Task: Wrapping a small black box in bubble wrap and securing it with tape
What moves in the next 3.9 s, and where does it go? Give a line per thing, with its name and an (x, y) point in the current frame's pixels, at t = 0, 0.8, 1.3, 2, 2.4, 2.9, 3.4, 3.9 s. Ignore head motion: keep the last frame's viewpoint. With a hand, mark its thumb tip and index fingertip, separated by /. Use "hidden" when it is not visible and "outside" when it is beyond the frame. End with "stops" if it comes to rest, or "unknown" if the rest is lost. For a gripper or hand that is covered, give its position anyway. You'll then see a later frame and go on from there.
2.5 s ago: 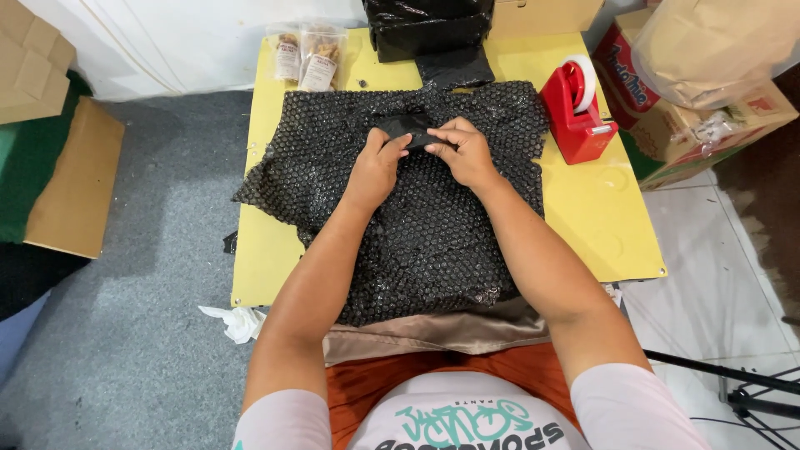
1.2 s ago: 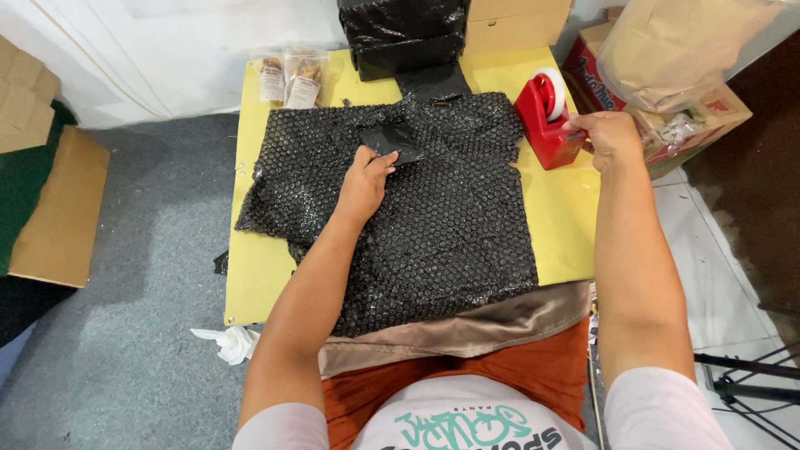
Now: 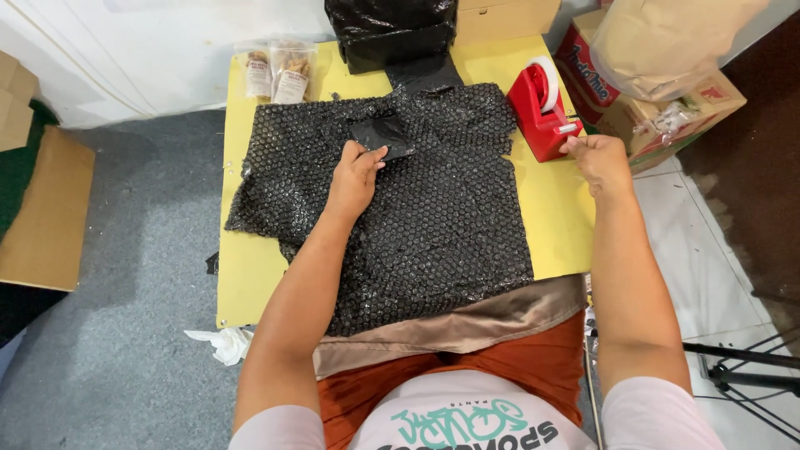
strip of clear tape: (569, 135) (571, 138) (422, 144) (386, 164) stops
left hand: (380, 159)/(383, 151) (382, 159)/(385, 150) (386, 163)/(388, 153) (380, 164)/(392, 160) (383, 165)/(393, 161) (385, 166)/(393, 164) (382, 169)/(383, 173) (383, 170)/(387, 170)
right hand: (570, 136)/(567, 144) (576, 140)/(575, 142) (421, 160)/(421, 111) (380, 171)/(395, 156) (381, 173)/(397, 165) (386, 167)/(399, 162) (385, 167)/(391, 143) (386, 164)/(390, 160)

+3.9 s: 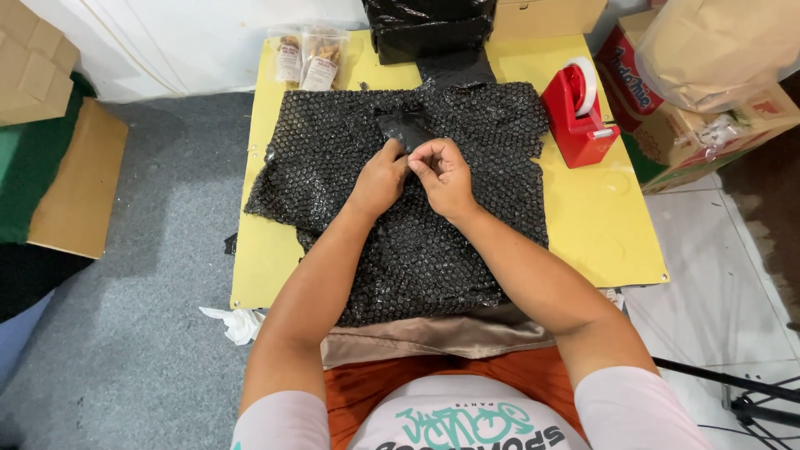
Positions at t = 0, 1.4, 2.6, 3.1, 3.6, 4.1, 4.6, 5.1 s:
right hand: (410, 160)/(415, 156) (412, 160)/(408, 148) (410, 162)/(409, 152) (410, 162)/(408, 157) (413, 159)/(410, 133) (410, 160)/(413, 163) (410, 166)/(415, 169) (416, 169)/(423, 172)

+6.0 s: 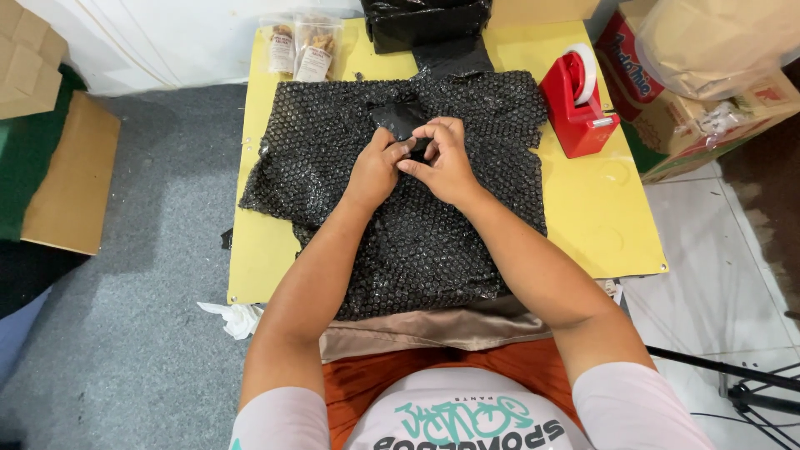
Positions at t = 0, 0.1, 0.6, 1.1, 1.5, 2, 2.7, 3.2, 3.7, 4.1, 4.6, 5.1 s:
strip of clear tape: (408, 148) (410, 148) (415, 146) (426, 140) (424, 147) (422, 149) (426, 142) hidden hidden hidden hidden hidden
left hand: (406, 151)/(411, 146) (403, 150)/(407, 149) (409, 152)/(411, 148) (414, 155)/(419, 150) (415, 159)/(417, 152) (417, 158)/(417, 154) (418, 159)/(420, 154) (422, 160)/(422, 154) (423, 162)/(420, 159) (397, 141)/(405, 131) (370, 127)/(369, 121) (396, 139)/(385, 133)
right hand: (400, 162)/(419, 137) (403, 159)/(413, 142) (419, 137)/(423, 141) (432, 136)/(439, 126) (429, 148)/(430, 139) (427, 150)/(427, 142) (430, 148)/(429, 133) (427, 130)/(430, 130) (423, 136)/(429, 118) (448, 112)/(450, 107) (433, 124)/(447, 99) (432, 123)/(444, 102)

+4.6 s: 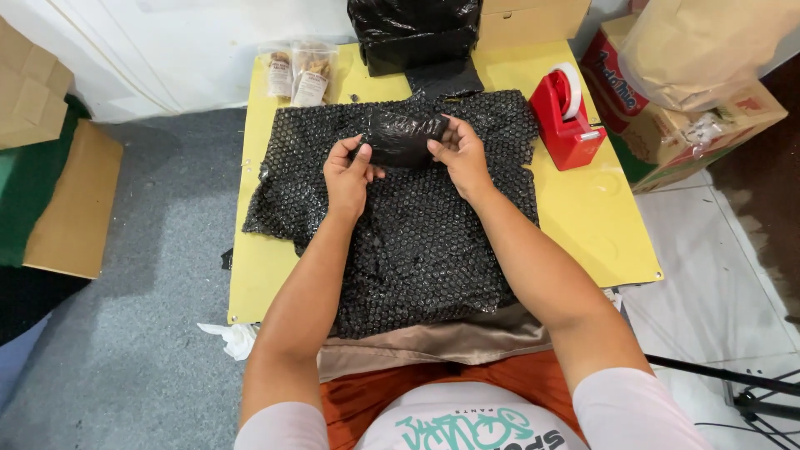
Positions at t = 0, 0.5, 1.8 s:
left hand: (366, 146)/(366, 141) (392, 157)/(381, 152) (380, 150)/(378, 151)
right hand: (427, 142)/(440, 118) (426, 141)/(437, 121) (412, 166)/(434, 126)

